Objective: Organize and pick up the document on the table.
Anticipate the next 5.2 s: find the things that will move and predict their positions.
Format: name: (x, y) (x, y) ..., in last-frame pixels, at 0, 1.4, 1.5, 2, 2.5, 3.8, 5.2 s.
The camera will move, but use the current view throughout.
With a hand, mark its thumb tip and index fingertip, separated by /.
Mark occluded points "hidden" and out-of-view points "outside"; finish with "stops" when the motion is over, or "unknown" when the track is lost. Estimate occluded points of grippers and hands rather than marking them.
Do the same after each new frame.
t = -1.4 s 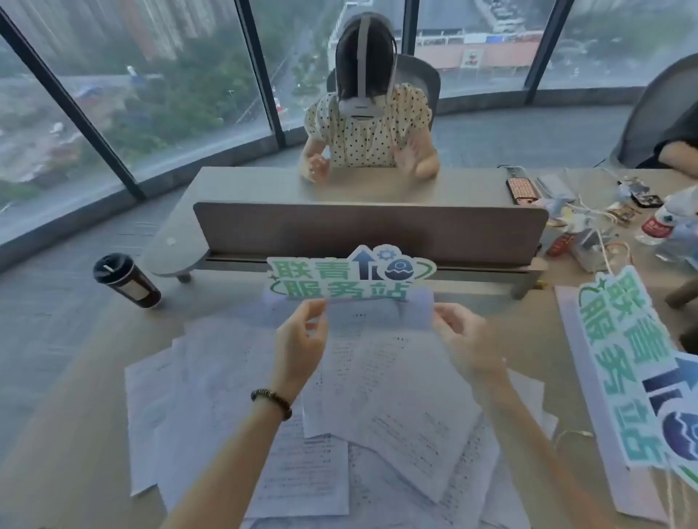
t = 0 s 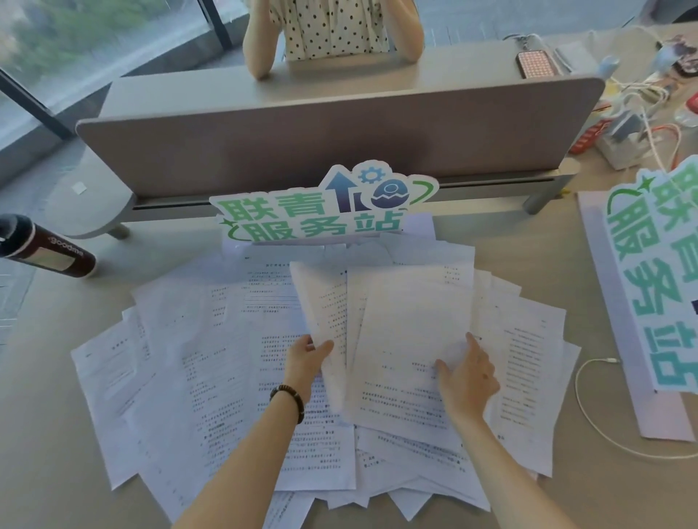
stack of printed white papers: (390, 344) (396, 339) (395, 341) (401, 350) (391, 363) (390, 415) (384, 401)
left hand: (328, 344)/(326, 342) (359, 338)/(362, 329) (355, 343)/(363, 339) (365, 331)/(365, 321) (361, 333)/(364, 319) (353, 370)/(356, 353) (351, 364)/(355, 352)
right hand: (439, 360)/(471, 336) (440, 335)/(443, 313) (442, 337)/(437, 329) (439, 328)/(442, 312) (429, 327)/(427, 311) (423, 352)/(438, 328) (426, 351)/(418, 346)

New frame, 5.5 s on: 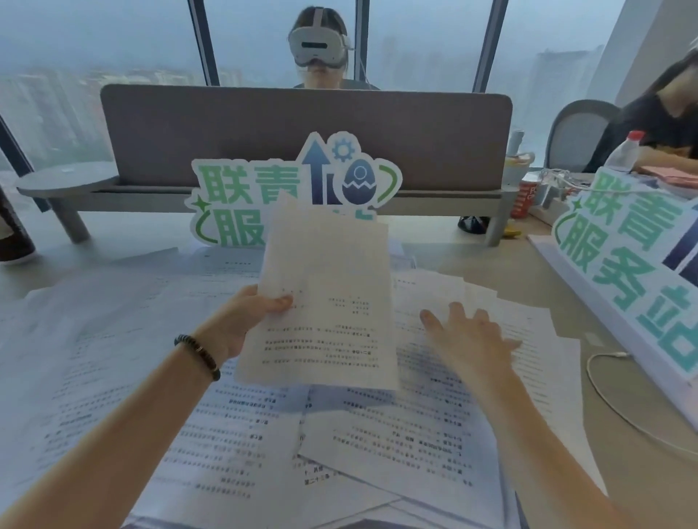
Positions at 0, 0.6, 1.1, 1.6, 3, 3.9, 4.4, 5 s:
stack of printed white papers: (324, 300) (328, 325) (330, 332) (334, 331) (331, 333) (321, 337) (315, 361) (339, 320)
loose printed white sheets: (414, 404) (414, 404) (441, 417) (452, 397) (472, 377) (475, 362) (451, 343) (386, 356)
left hand: (292, 300)/(297, 301) (300, 330)/(301, 325) (301, 335)/(302, 330) (302, 324)/(305, 324) (302, 328)/(307, 328) (300, 330)/(303, 328) (298, 328)/(303, 327) (279, 285)/(301, 293)
right hand: (429, 310)/(453, 310) (435, 322)/(469, 304) (450, 330)/(481, 298) (469, 315)/(470, 319) (453, 292)/(469, 291) (427, 226)/(428, 217) (445, 158)/(433, 149) (419, 272)/(430, 258)

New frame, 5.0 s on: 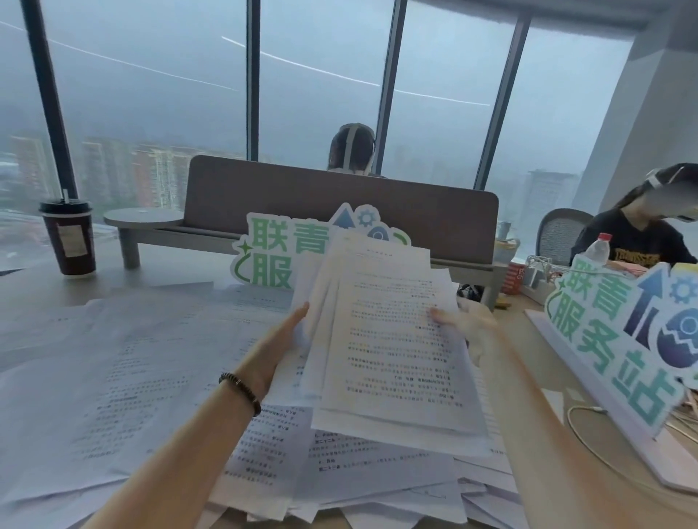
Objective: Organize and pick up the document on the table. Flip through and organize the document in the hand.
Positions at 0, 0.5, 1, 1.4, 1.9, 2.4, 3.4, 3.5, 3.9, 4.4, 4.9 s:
stack of printed white papers: (354, 344) (365, 366) (358, 364) (362, 330) (366, 300) (372, 297) (371, 312) (371, 313) (367, 307) (362, 301) (343, 355)
left hand: (312, 305)/(326, 317) (322, 333)/(328, 338) (325, 362)/(333, 328) (336, 322)/(342, 314) (332, 286)/(341, 281) (337, 294)/(344, 284) (334, 298)/(344, 291) (334, 301)/(343, 293) (339, 311)/(345, 299) (333, 305)/(339, 293) (315, 340)/(318, 352)
right hand: (423, 311)/(432, 303) (411, 344)/(410, 344) (406, 344)/(410, 357) (408, 305)/(411, 298) (419, 256)/(446, 228) (418, 201)/(452, 132) (425, 232)/(460, 191) (423, 261)/(446, 237) (403, 317)/(413, 296) (399, 309)/(406, 297) (433, 345)/(459, 354)

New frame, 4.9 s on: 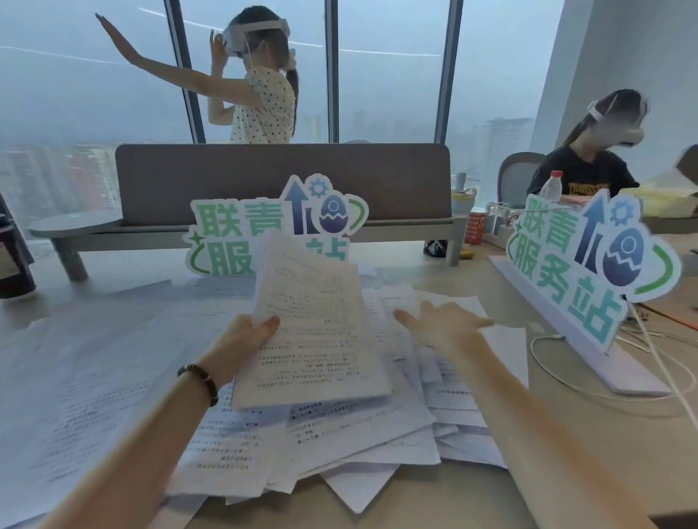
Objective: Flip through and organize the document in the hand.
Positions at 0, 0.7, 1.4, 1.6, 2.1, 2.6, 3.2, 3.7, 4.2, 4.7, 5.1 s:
stack of printed white papers: (311, 330) (313, 341) (310, 339) (310, 339) (311, 339) (312, 338) (313, 338) (310, 338) (281, 359) (321, 338) (326, 330)
fanned printed white sheets: (458, 371) (469, 376) (461, 356) (462, 356) (460, 354) (456, 356) (448, 351) (418, 312) (307, 257) (308, 331) hidden
left hand: (279, 321)/(285, 332) (281, 334)/(283, 344) (283, 334)/(285, 341) (282, 334)/(284, 342) (283, 333)/(285, 341) (284, 332)/(285, 339) (284, 333)/(286, 340) (282, 329)/(288, 332) (271, 309)/(278, 318) (293, 326)/(296, 322) (273, 297)/(292, 303)
right hand: (397, 305)/(426, 309) (402, 323)/(425, 309) (463, 332)/(480, 331) (460, 330)/(493, 331) (460, 334)/(479, 323) (443, 330)/(472, 326) (440, 320)/(450, 320) (423, 244)/(428, 250) (390, 202)/(391, 206) (388, 306)/(394, 307) (370, 313)/(368, 304)

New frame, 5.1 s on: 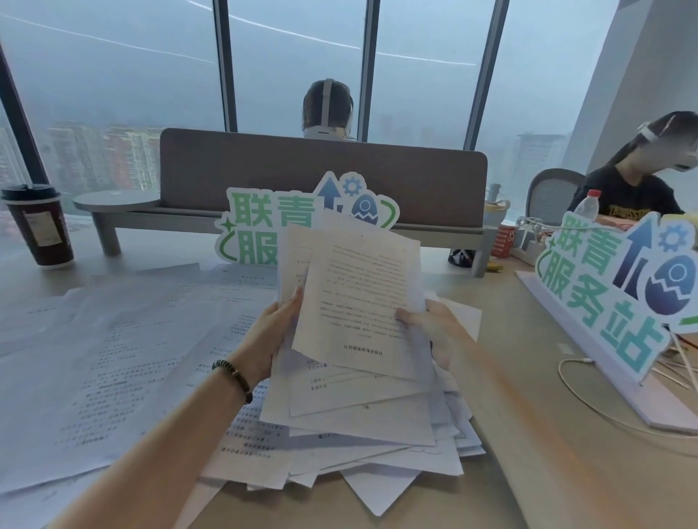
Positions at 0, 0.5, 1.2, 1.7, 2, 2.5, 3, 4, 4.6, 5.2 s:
stack of printed white papers: (351, 327) (360, 265) (356, 280) (357, 270) (358, 267) (330, 342) stops
left hand: (304, 289)/(321, 297) (321, 273)/(324, 266) (324, 273)/(328, 269) (325, 287)/(332, 284) (326, 276)/(334, 275) (299, 325)/(299, 340) (299, 324)/(299, 337) stops
right hand: (396, 315)/(394, 306) (410, 253)/(417, 243) (402, 261)/(409, 249) (402, 281)/(404, 272) (404, 292)/(404, 280) (432, 335)/(455, 328) (426, 333)/(460, 317) (428, 350)/(435, 327) (435, 348)/(449, 319) (438, 310)/(444, 303)

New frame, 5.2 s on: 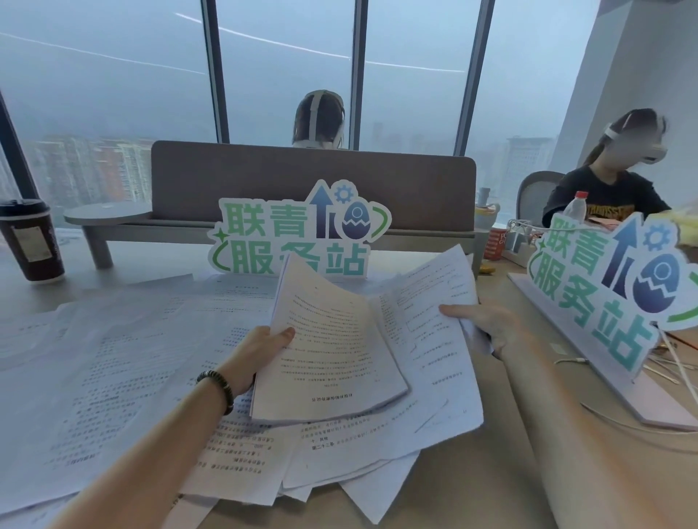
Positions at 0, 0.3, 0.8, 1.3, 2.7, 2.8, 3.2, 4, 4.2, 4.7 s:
stack of printed white papers: (325, 349) (324, 347) (298, 348) (344, 348) (361, 261) (362, 265) (361, 291) (348, 302) (321, 336) (318, 349)
printed white form sheets: (429, 349) (426, 309) (376, 291) (362, 365) hidden hidden hidden hidden hidden hidden
left hand: (295, 332)/(297, 342) (295, 330)/(298, 339) (294, 325)/(298, 335) (311, 342)/(313, 335) (318, 270)/(323, 266) (319, 276)/(325, 272) (323, 292)/(330, 286) (312, 292)/(319, 294) (289, 317)/(297, 332) (285, 328)/(291, 347)
right hand: (432, 315)/(438, 308) (421, 257)/(435, 242) (418, 216)/(416, 205) (407, 328)/(410, 325) (412, 244)/(429, 216) (414, 242)/(431, 214) (413, 248)/(433, 213) (396, 274)/(394, 269) (413, 307)/(418, 310) (412, 334)/(430, 320)

